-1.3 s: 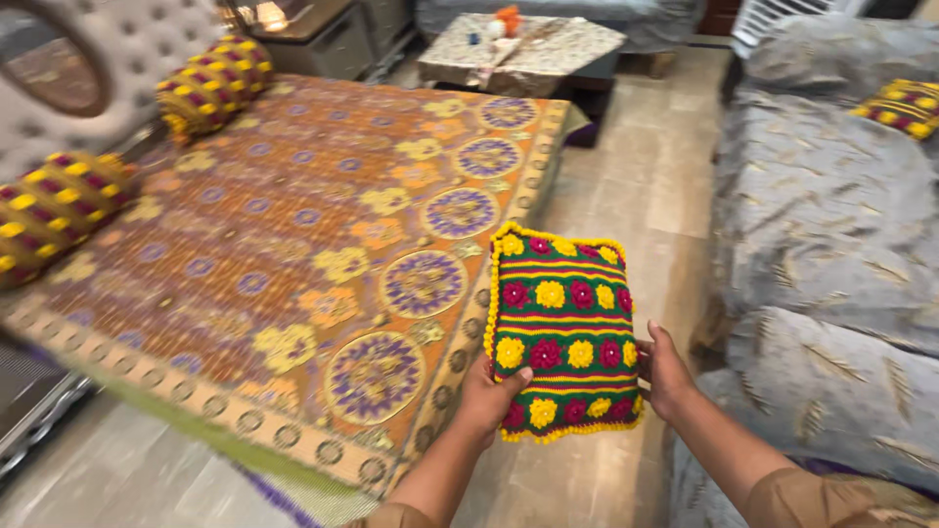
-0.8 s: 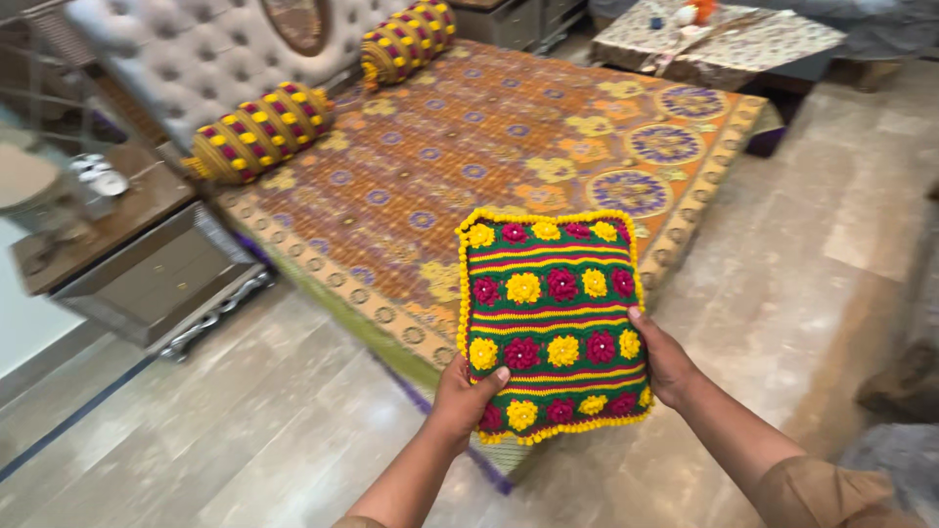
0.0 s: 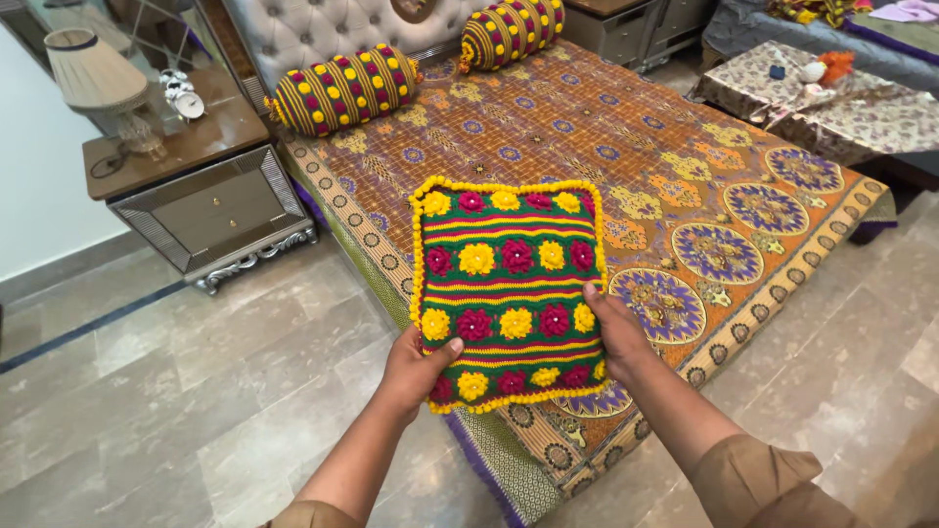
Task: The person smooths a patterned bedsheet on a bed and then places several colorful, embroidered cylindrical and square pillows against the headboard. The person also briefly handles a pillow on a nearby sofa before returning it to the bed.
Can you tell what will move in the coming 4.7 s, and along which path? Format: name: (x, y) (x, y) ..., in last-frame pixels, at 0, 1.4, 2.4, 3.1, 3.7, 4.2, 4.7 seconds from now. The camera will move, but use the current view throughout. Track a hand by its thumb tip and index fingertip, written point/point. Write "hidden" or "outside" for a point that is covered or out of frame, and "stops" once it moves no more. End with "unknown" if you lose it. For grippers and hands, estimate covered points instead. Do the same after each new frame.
square green crochet cushion with yellow and magenta flowers: (511, 295) (428, 203) (446, 137) (450, 103) (479, 79) (494, 66) (487, 61)
left hand: (459, 342)/(455, 319) (338, 165)/(343, 157) (365, 93)/(366, 87) (376, 51)/(380, 46) (404, 19)/(408, 16) (426, 19)/(426, 11) (426, 22)/(426, 16)
right hand: (587, 285)/(565, 294) (447, 150)/(444, 157) (447, 81)/(445, 87) (442, 42)/(447, 41) (463, 27)/(470, 33) (480, 20)/(481, 27) (484, 10)/(482, 19)

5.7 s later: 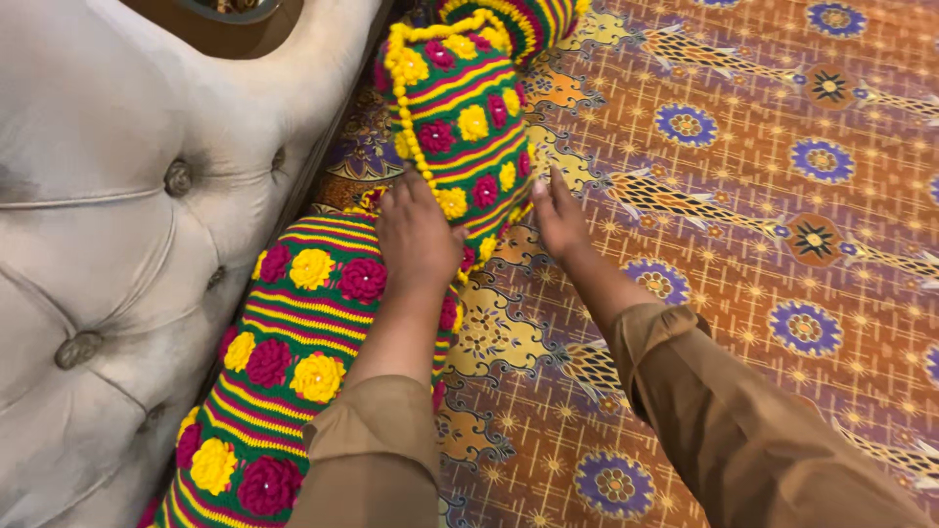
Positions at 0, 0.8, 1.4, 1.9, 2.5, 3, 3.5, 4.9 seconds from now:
left hand: (463, 231)/(406, 168) (593, 332)/(537, 265) outside/(774, 497) outside unknown
right hand: (537, 186)/(556, 170) (702, 293)/(687, 245) outside unknown

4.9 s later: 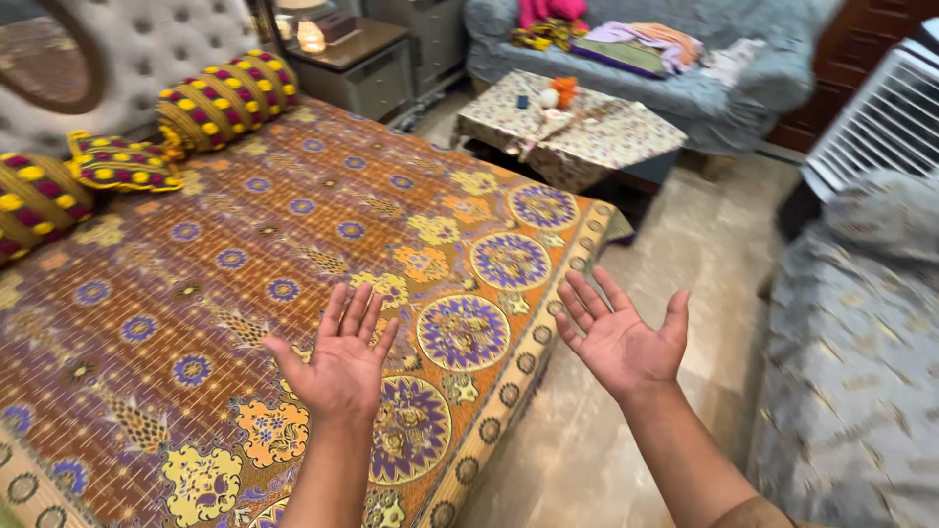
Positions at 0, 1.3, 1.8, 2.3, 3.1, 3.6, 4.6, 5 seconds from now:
left hand: (261, 342)/(346, 284) (401, 353)/(403, 313) (425, 338)/(390, 322) (428, 367)/(388, 356) (431, 367)/(389, 358) (427, 366)/(400, 373) (404, 346)/(376, 326) (409, 348)/(378, 327)
right hand: (689, 287)/(594, 269) (525, 220)/(474, 251) (465, 270)/(432, 269) (426, 337)/(416, 309) (417, 360)/(408, 325) (416, 356)/(406, 330) (417, 319)/(410, 288) (417, 323)/(410, 288)

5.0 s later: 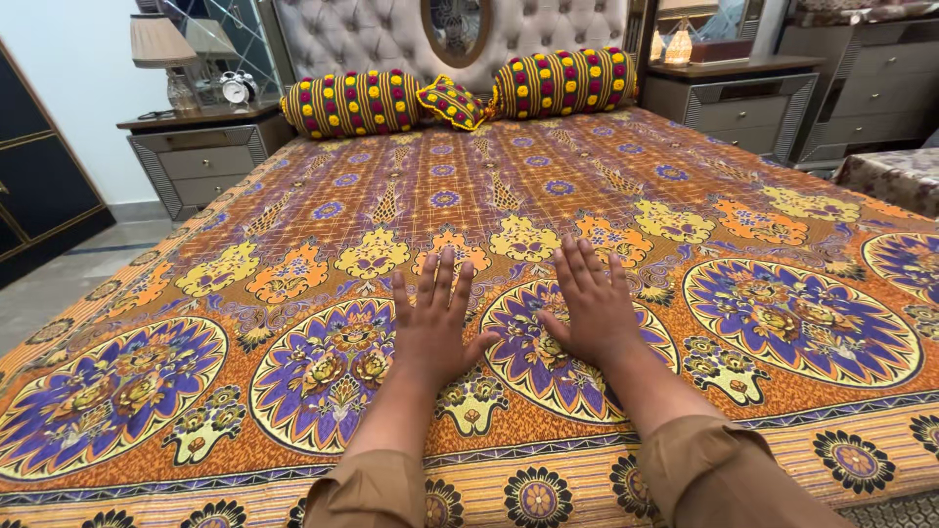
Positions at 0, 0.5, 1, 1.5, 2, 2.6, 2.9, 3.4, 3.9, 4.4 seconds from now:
left hand: (499, 334)/(469, 264) (510, 348)/(486, 270) (511, 344)/(492, 268) (485, 333)/(446, 293) (515, 348)/(493, 302) (524, 377)/(515, 342) (491, 312)/(463, 286) (287, 291)/(375, 230) (269, 296)/(358, 220) (263, 296)/(357, 220)
right hand: (540, 312)/(559, 249) (537, 328)/(559, 245) (532, 325)/(549, 247) (530, 344)/(538, 293) (529, 335)/(529, 275) (513, 356)/(510, 301) (537, 313)/(551, 281) (768, 236)/(631, 210) (792, 236)/(650, 200) (789, 236)/(646, 198)

